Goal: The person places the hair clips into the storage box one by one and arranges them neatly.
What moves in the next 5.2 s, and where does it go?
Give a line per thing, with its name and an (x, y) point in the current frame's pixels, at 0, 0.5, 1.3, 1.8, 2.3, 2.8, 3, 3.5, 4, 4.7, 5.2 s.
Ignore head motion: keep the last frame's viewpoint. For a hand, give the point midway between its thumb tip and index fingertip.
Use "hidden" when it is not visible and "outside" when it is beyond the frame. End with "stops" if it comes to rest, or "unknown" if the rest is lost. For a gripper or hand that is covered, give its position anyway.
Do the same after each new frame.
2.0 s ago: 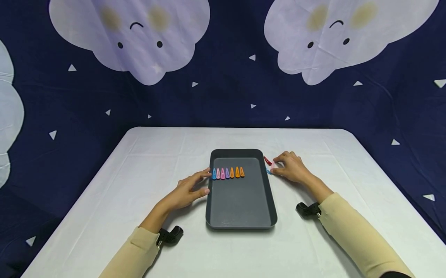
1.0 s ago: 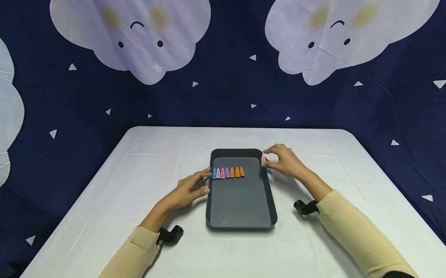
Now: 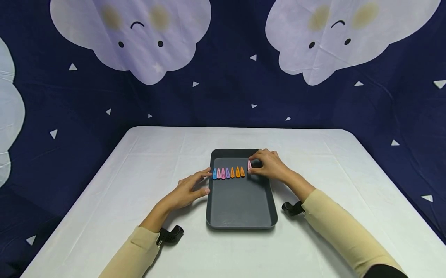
right hand: (249, 166) (248, 169) (247, 172) (246, 173) (247, 172) (250, 164) (253, 159) (263, 153) (273, 153) (275, 156) (273, 159)

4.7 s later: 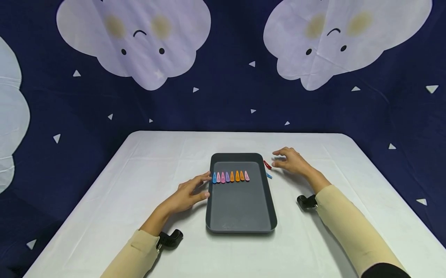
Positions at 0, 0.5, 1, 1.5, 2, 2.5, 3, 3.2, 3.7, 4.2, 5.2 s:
red hair clip: (268, 165) (268, 165) (267, 164) (267, 164) (267, 164) (267, 163) (268, 159) (266, 159) (261, 161) (253, 167) (251, 173)
right hand: (274, 159) (273, 162) (270, 163) (268, 163) (268, 164) (267, 164) (268, 160) (265, 159) (260, 162) (253, 168) (251, 174)

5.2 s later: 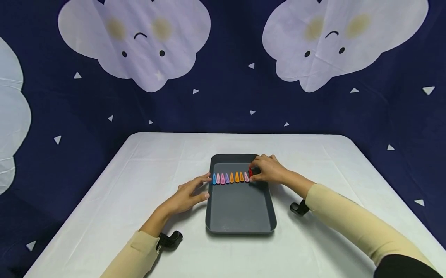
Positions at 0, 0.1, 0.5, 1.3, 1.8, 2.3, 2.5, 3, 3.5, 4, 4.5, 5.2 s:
right hand: (250, 175) (250, 175) (250, 176) (250, 178) (249, 178) (250, 171) (253, 166) (264, 160) (271, 166) (271, 179) (269, 184) (270, 173)

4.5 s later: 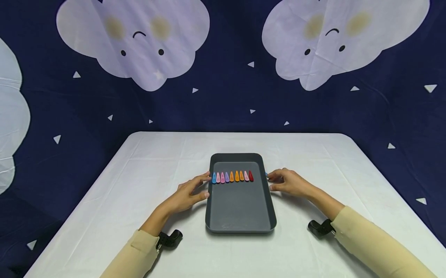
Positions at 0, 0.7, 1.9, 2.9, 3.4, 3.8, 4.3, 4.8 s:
light blue hair clip: (268, 178) (267, 171) (267, 170) (266, 162) (262, 162) (257, 167) (255, 172) (255, 175)
right hand: (269, 183) (270, 172) (268, 170) (267, 163) (262, 162) (257, 167) (255, 172) (255, 174)

